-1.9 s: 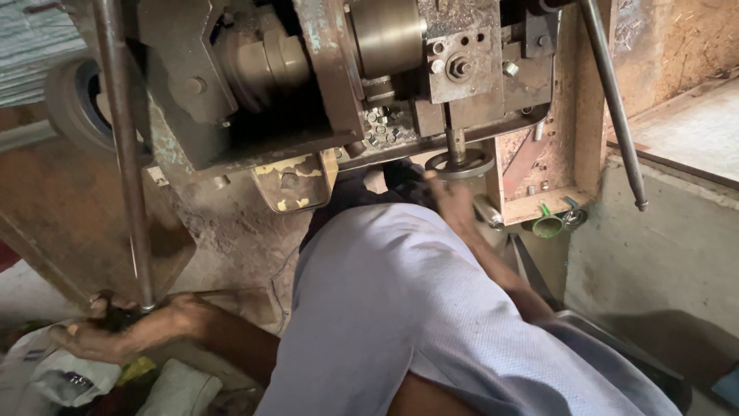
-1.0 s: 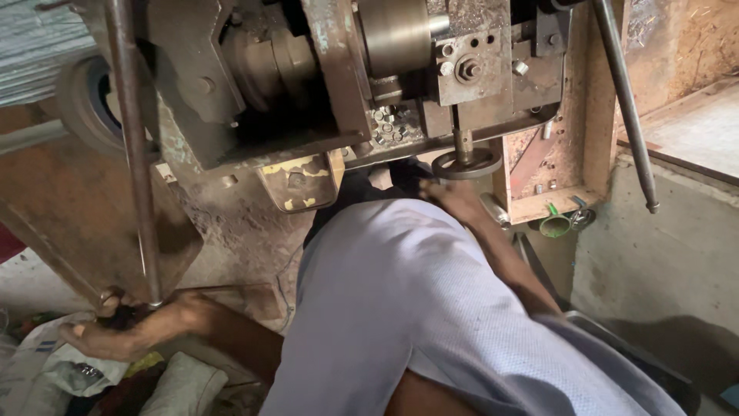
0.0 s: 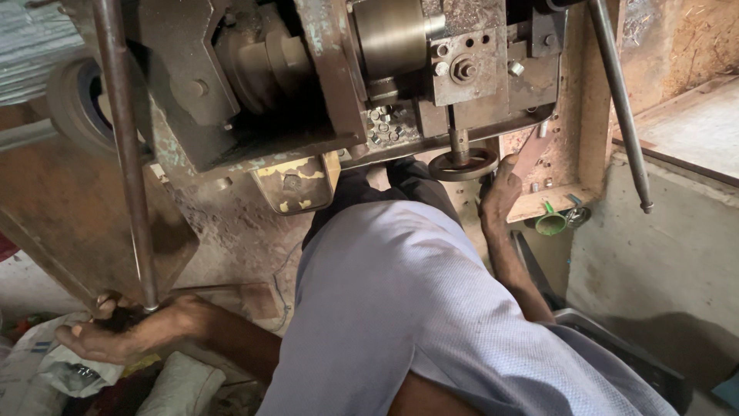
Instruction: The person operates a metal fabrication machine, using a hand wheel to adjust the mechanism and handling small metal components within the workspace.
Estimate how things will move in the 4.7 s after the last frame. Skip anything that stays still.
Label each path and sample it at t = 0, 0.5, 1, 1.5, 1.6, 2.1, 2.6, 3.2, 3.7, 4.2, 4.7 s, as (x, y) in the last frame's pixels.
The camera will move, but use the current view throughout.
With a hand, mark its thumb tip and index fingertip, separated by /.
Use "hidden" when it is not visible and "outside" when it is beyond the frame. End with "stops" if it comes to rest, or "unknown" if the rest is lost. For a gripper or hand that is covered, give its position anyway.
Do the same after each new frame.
long brown steel lever: (128, 155) (134, 153) (142, 156) (143, 149) (142, 145) (138, 149) (142, 153) (137, 159) stops
left hand: (88, 345)/(56, 329) (151, 326)/(85, 318) (146, 302)/(98, 327) (158, 315)/(86, 312) (104, 332)/(79, 302) (153, 329)/(101, 298) (116, 339)/(95, 302) (187, 307)/(97, 329) (106, 338)/(78, 311) (91, 343)/(65, 322) (96, 343)/(64, 325)
right hand: (515, 156)/(483, 180) (437, 172)/(441, 171) (458, 168)/(456, 163) (468, 170)/(464, 166) (449, 177)/(447, 177) (516, 154)/(486, 180) (492, 161)/(473, 182) (444, 181)/(441, 183) (467, 181)/(457, 186) (492, 156)/(471, 171) (513, 154)/(485, 176)

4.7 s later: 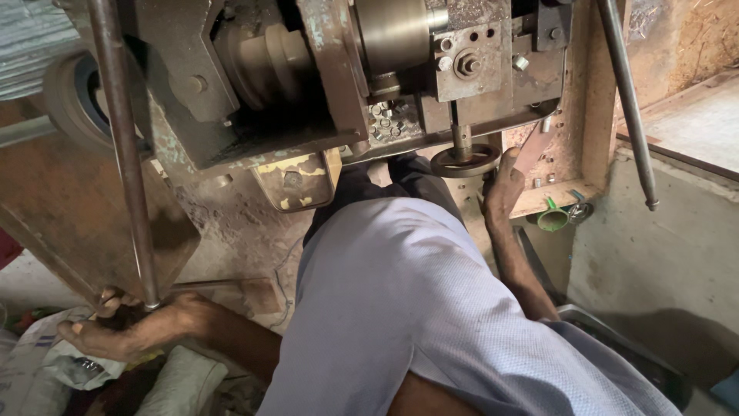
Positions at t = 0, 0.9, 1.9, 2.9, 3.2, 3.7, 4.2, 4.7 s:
long brown steel lever: (127, 153) (134, 163) (128, 153) (123, 168) (132, 170) (131, 167) (119, 167) (119, 173)
left hand: (93, 346)/(60, 327) (128, 330)/(93, 319) (83, 343)/(65, 315) (128, 335)/(71, 335) (110, 341)/(80, 325) (94, 349)/(65, 328) (95, 343)/(63, 326) (120, 346)/(67, 335)
right hand: (515, 149)/(486, 171) (452, 167)/(453, 166) (511, 153)/(480, 157) (471, 170)/(467, 175) (447, 173)/(447, 171) (472, 172)/(462, 172) (499, 148)/(472, 153) (513, 146)/(484, 172)

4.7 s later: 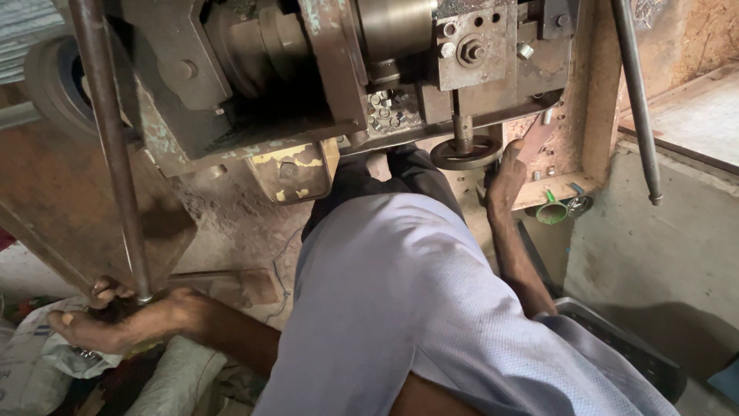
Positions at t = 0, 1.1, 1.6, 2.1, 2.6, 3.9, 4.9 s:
long brown steel lever: (115, 149) (133, 129) (128, 133) (125, 134) (125, 140) (131, 133) (124, 136)
left hand: (113, 327)/(58, 313) (94, 301)/(62, 289) (83, 313)/(58, 291) (90, 319)/(60, 296) (91, 320)/(83, 288) (85, 311)/(58, 293) (180, 296)/(90, 308)
right hand: (521, 142)/(489, 167) (453, 168)/(451, 170) (466, 170)/(461, 185) (526, 144)/(493, 164) (445, 161)/(446, 164) (461, 173)/(457, 182) (443, 162)/(445, 167)

